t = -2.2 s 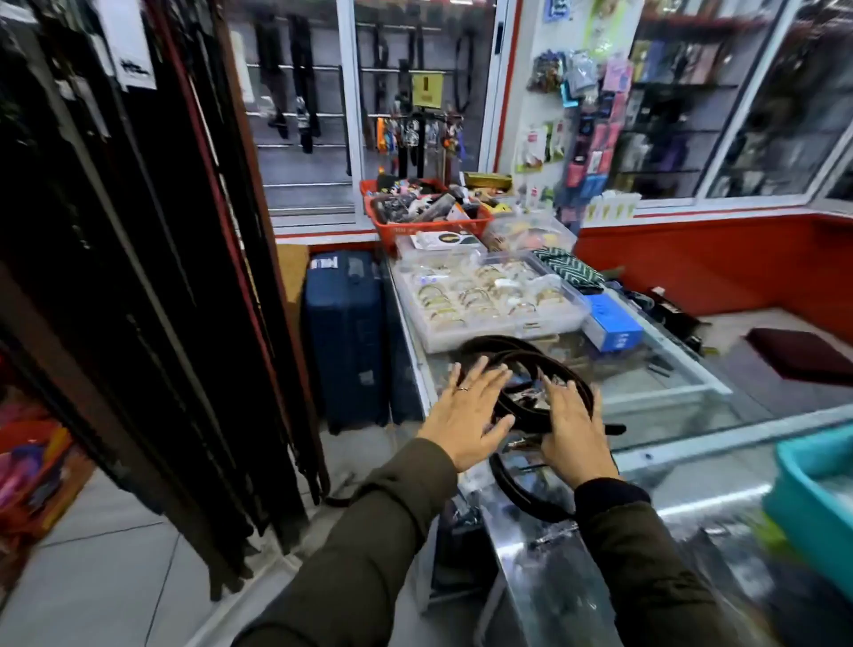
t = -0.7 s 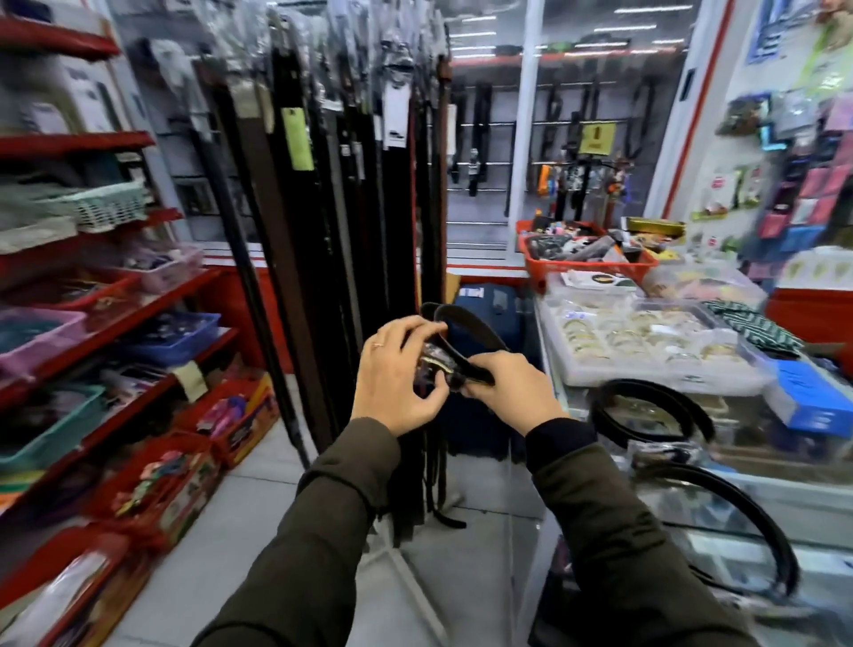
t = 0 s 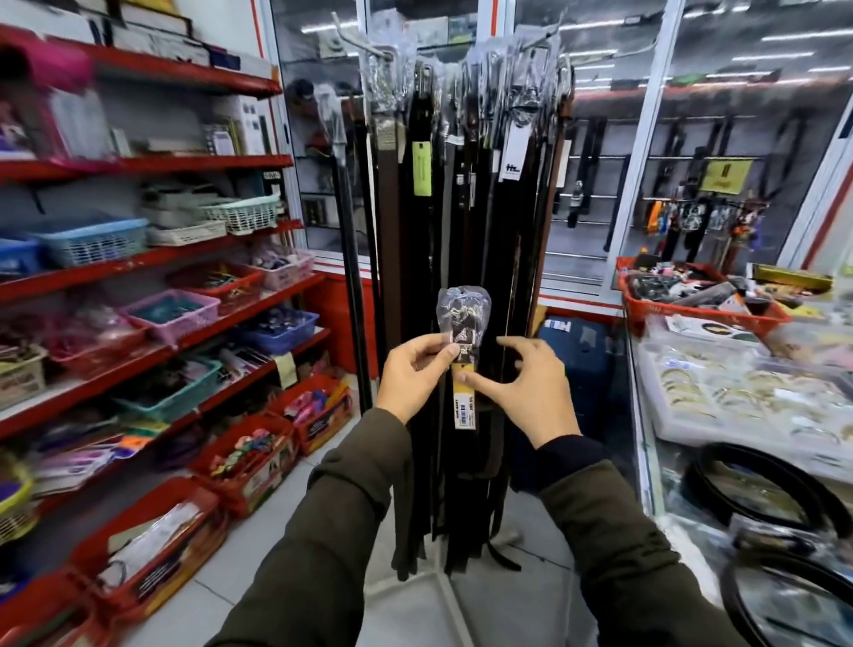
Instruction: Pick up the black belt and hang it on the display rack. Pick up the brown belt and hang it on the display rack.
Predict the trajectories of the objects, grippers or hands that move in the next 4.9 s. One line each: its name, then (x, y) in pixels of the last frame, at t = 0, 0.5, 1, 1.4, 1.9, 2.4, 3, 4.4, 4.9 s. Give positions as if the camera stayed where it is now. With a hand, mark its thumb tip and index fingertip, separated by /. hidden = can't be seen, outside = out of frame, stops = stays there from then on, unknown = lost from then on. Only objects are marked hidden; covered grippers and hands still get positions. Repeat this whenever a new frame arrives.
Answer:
black belt with wrapped buckle: (469, 434) (432, 372) (370, 273) (366, 267) (373, 261) (396, 312) stops
brown belt with wrapped buckle: (789, 594) (789, 594) (789, 594) (789, 594) (789, 594) (789, 594) (789, 594) (676, 570) (525, 454)
left hand: (455, 349)/(456, 337) (419, 252)/(415, 234) (348, 78)/(346, 73) (338, 75)/(337, 74) (347, 83)/(346, 87) (384, 172)/(366, 130) (540, 346)/(532, 304) (644, 569)/(655, 546) (513, 414)/(519, 419)
right hand: (460, 376)/(492, 347) (436, 258)/(438, 243) (370, 87)/(377, 77) (357, 86)/(363, 79) (368, 95)/(371, 89) (421, 181)/(423, 148) (565, 347)/(582, 309) (680, 634)/(674, 609) (525, 441)/(524, 431)

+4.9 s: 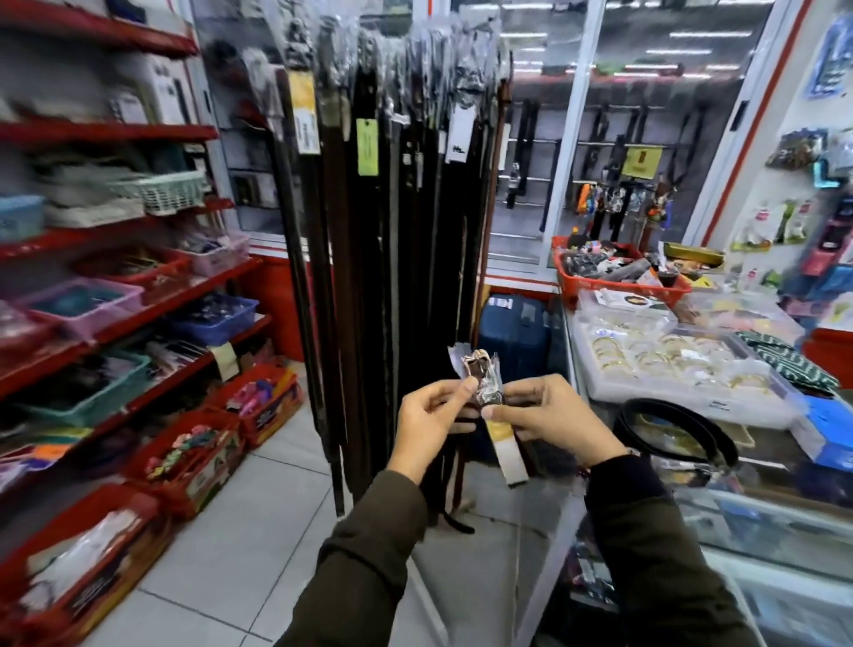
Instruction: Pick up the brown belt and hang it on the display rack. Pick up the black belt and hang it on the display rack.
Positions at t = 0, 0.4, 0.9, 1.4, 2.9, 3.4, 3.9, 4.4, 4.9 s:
brown belt with wrapped buckle: (485, 420) (431, 384) (394, 346) (335, 260) (327, 210) stops
black belt with wrapped buckle: (673, 438) (673, 438) (673, 438) (673, 438) (673, 438) (673, 438) (673, 438) (673, 434) (646, 426)
left hand: (471, 386)/(476, 390) (429, 311)/(421, 309) (378, 224)/(374, 207) (295, 64)/(288, 50) (405, 233)/(396, 190) (541, 360)/(539, 325) (674, 475)/(660, 426) (644, 463)/(645, 451) (619, 443)/(624, 431)
right hand: (483, 410)/(481, 401) (427, 330)/(434, 311) (395, 234)/(394, 215) (321, 69)/(325, 61) (446, 226)/(457, 189) (570, 369)/(579, 339) (693, 485)/(695, 450) (676, 483)/(670, 472) (652, 470)/(650, 453)

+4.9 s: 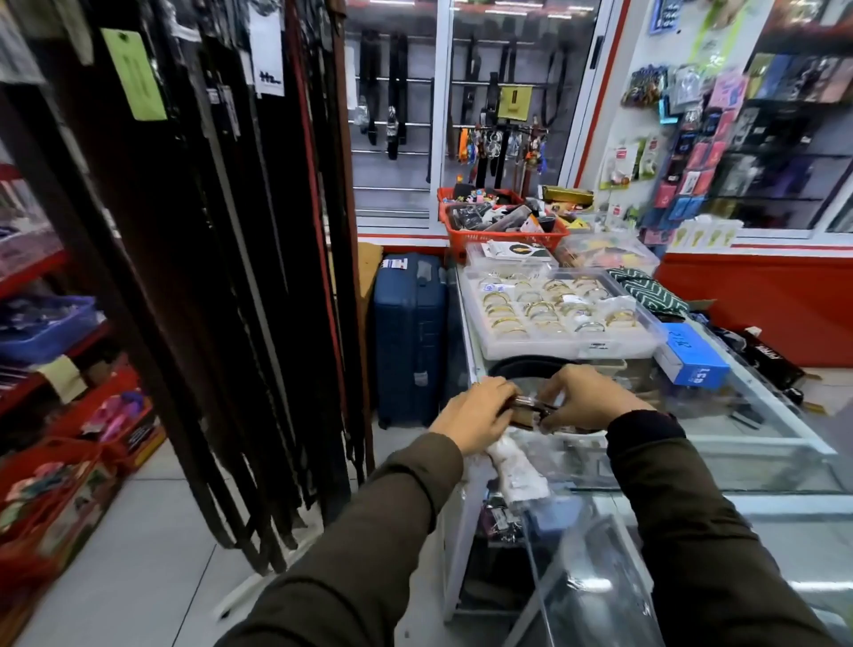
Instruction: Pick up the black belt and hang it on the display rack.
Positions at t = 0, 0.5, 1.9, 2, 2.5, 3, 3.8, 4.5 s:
black belt with wrapped buckle: (533, 387) (424, 416) (307, 233) (309, 220) (324, 207) (301, 195) stops
left hand: (509, 408)/(514, 394) (384, 348)/(361, 344) outside outside outside outside (211, 8)/outside outside
right hand: (542, 431)/(539, 412) (398, 383)/(402, 376) (285, 3)/outside outside outside (323, 4)/outside (257, 57)/outside outside

